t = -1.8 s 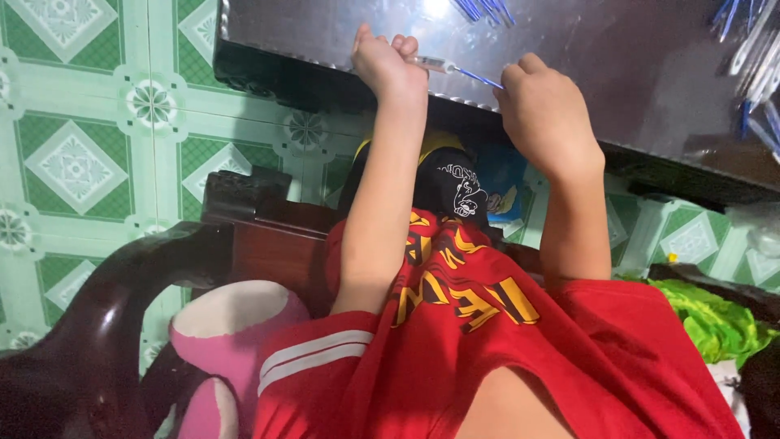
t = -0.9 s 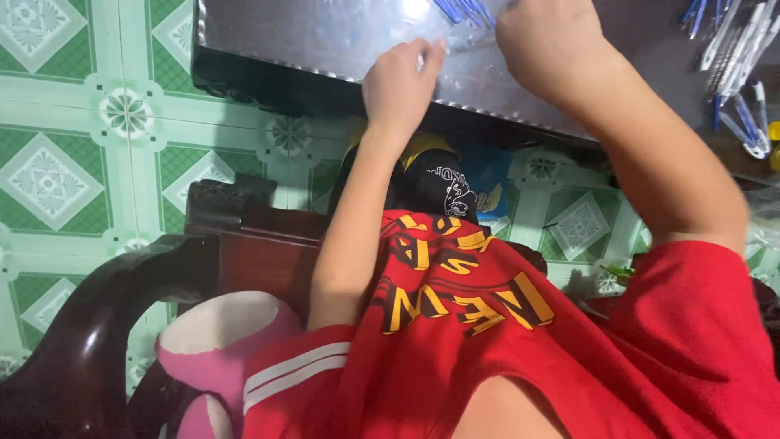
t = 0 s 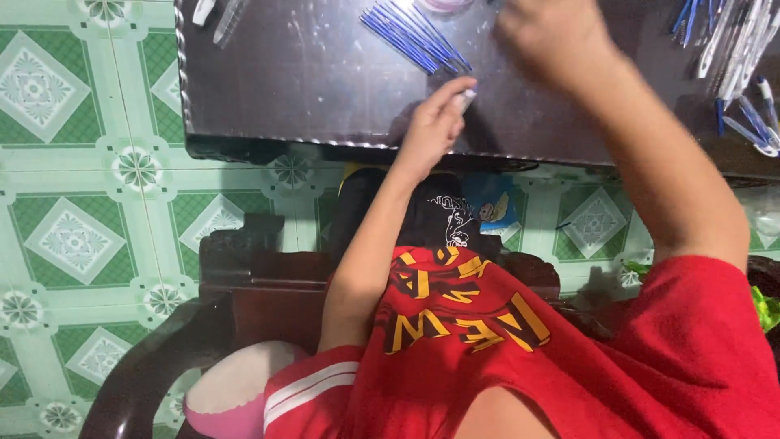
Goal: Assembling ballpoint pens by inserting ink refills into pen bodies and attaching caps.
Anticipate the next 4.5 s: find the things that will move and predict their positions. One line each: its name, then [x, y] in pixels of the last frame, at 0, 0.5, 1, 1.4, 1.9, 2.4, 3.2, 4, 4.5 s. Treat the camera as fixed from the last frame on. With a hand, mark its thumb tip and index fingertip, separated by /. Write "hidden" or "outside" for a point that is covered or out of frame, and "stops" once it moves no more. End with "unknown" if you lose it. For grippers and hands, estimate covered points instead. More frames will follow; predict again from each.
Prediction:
clear pen barrel with white clip: [458, 105] [398, 117] [416, 115] [447, 129] hidden hidden [466, 296] [477, 281] [519, 292]
blue ink refill: hidden [409, 60] [434, 60] [481, 99] [541, 276] [532, 287] hidden hidden hidden
blue pen plunger cap: hidden hidden hidden [560, 96] [651, 278] [637, 283] [525, 272] [526, 247] [587, 272]
left hand: [458, 100]/[470, 81] [392, 96]/[400, 77] [418, 95]/[428, 80] [445, 131]/[460, 115] [477, 273]/[503, 265] [465, 285]/[494, 280] [456, 301]/[497, 286] [461, 303]/[515, 266] [476, 313]/[490, 297]

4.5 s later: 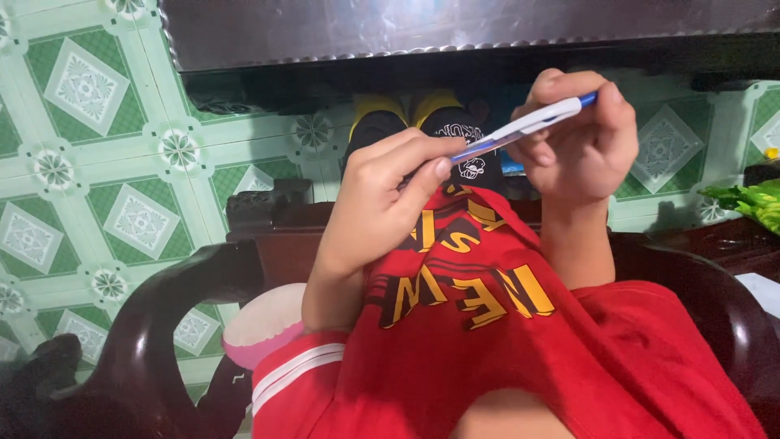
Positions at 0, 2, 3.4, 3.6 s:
left hand: [445, 160]/[464, 145] outside outside outside
right hand: [605, 90]/[546, 93] outside outside outside

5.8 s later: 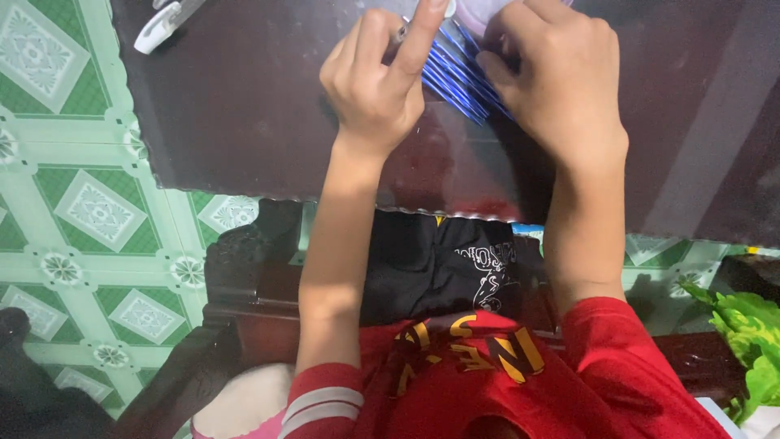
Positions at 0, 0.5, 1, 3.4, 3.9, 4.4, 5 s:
clear pen barrel with white clip: [407, 27] [409, 28] [366, 40] [408, 80] [407, 78] [409, 81] [438, 153]
blue ink refill: hidden [473, 37] [493, 62] hidden hidden hidden hidden
blue pen plunger cap: hidden hidden hidden [550, 62] [521, 70] [492, 78] [552, 148]
left hand: [390, 33]/[436, 2] [407, 28]/[446, 4] [431, 44]/[450, 25] [463, 63]/[502, 54] [467, 66]/[499, 52] [485, 77]/[478, 67] [473, 179]/[500, 154]
right hand: [493, 54]/[507, 49] [502, 57]/[510, 64] [520, 80]/[519, 77] [562, 59]/[579, 66] unknown

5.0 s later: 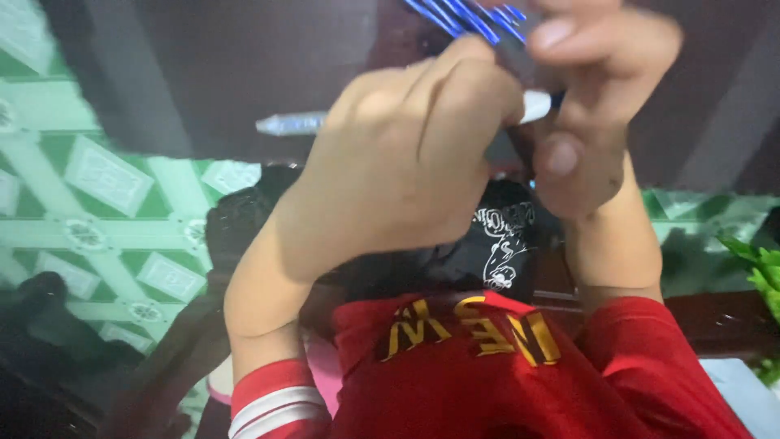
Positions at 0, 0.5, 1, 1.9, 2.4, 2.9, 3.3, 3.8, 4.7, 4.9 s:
clear pen barrel with white clip: [402, 116] [465, 179] hidden hidden hidden hidden hidden hidden hidden hidden
blue ink refill: hidden hidden hidden hidden hidden [428, 71] [434, 82] [418, 123] [398, 278] [397, 282]
blue pen plunger cap: hidden hidden hidden hidden hidden outside [534, 77] [508, 127] [540, 236] [532, 236]
blue ink refill: hidden hidden hidden hidden hidden [429, 57] [438, 54] [417, 78] stops
left hand: [454, 146]/[487, 112] [418, 207]/[411, 167] [267, 49]/[252, 44] [355, 61]/[351, 40] [396, 36]/[403, 20] [399, 51]/[412, 43] [415, 49]/[399, 50] [398, 90]/[399, 84] [397, 217]/[405, 197] [394, 220]/[402, 200]
right hand: [567, 150]/[571, 50] [522, 156]/[530, 143] outside outside unknown

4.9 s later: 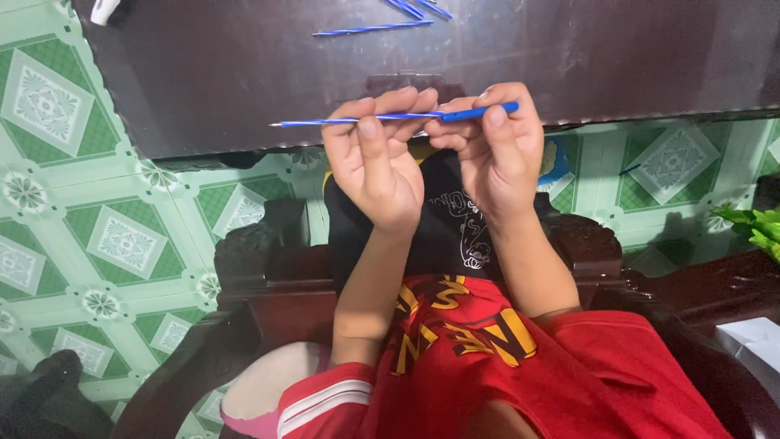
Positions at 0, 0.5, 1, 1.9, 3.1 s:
blue ink refill: [358, 119] [348, 112] [341, 109] outside outside
blue pen plunger cap: [479, 112] [474, 111] [467, 104] [516, 36] outside
left hand: [367, 123]/[372, 107] [355, 120]/[360, 98] [353, 115]/[358, 99] [397, 81]/[392, 62] [351, 41]/[349, 22]
right hand: [493, 109]/[486, 104] [495, 110]/[484, 101] [482, 103]/[479, 100] [520, 39]/[520, 24] unknown

